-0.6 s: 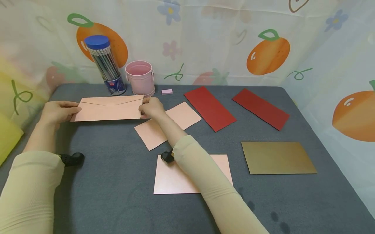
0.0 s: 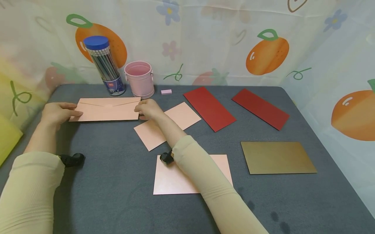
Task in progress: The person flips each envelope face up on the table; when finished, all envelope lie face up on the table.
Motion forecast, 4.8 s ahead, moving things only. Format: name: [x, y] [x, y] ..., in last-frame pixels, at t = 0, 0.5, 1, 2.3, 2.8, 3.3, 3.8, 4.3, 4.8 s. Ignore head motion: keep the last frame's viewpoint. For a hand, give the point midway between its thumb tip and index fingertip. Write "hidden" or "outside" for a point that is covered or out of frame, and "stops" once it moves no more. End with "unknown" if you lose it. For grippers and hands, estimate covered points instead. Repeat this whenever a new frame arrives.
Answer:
left hand: [77, 107] [79, 110] [80, 111] [136, 111] [143, 124] [143, 129] [143, 129] [142, 130] [140, 132]
right hand: [134, 107] [134, 107] [134, 108] [180, 101] [194, 107] [192, 112] stops

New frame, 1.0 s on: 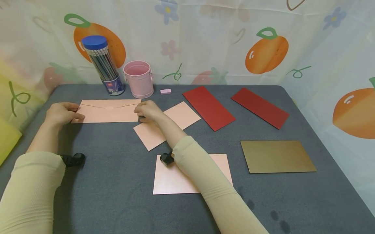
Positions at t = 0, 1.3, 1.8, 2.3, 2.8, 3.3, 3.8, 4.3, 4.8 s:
pale pink envelope: [168, 125] [168, 125] [168, 125] [167, 125] [167, 125] [168, 125] [168, 125] [169, 125] [172, 109]
left hand: [79, 111] [135, 111] [142, 124] [143, 129] [142, 129] [141, 130] [140, 132] [140, 131] [138, 114]
right hand: [133, 108] [179, 100] [193, 107] [192, 112] [191, 114] [190, 114] [192, 115] [194, 114] [199, 108]

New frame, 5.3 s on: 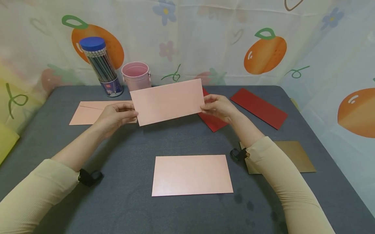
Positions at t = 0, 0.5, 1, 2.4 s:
pale pink envelope: [168, 102] [167, 106] [167, 110] [122, 123]
left hand: [135, 111] [131, 107] [131, 107] [93, 109]
right hand: [198, 104] [198, 102] [195, 103] [154, 110]

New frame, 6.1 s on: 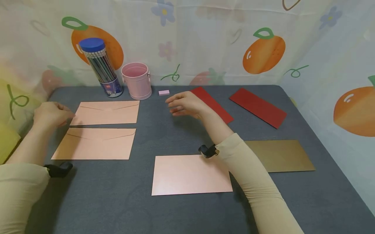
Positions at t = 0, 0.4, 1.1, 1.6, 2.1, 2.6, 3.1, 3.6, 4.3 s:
left hand: [71, 112] [112, 100] [168, 96] [184, 92] [185, 96] [184, 98] [183, 98] [181, 96] [180, 87]
right hand: [165, 104] [196, 99] [222, 101] [222, 107] [220, 110] [220, 114] [220, 115] [221, 112] [224, 104]

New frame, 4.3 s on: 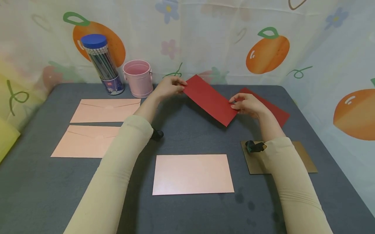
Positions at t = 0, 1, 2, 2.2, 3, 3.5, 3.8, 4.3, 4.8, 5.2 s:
red envelope: [210, 100] [209, 95] [200, 98] [197, 98] [182, 103] [176, 108] stops
left hand: [182, 86] [178, 84] [171, 84] [167, 83] [153, 97] [148, 104] stops
right hand: [226, 104] [231, 100] [223, 106] [222, 103] [208, 104] [202, 106] stops

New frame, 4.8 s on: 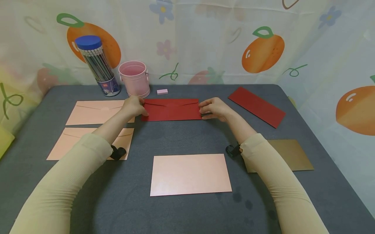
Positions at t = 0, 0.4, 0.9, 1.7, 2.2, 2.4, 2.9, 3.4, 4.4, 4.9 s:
pale pink envelope: [190, 174] [190, 174] [190, 174] [190, 174] [190, 174] [190, 174] [190, 174] [190, 174] [191, 170] [191, 159]
left hand: [143, 108] [144, 107] [154, 103] [174, 140] [171, 158] [168, 160] [165, 162] [163, 162] [163, 158] [165, 143]
right hand: [196, 107] [195, 106] [197, 105] [204, 124] [207, 149] [209, 155] [213, 159] [215, 160] [217, 157] [217, 149]

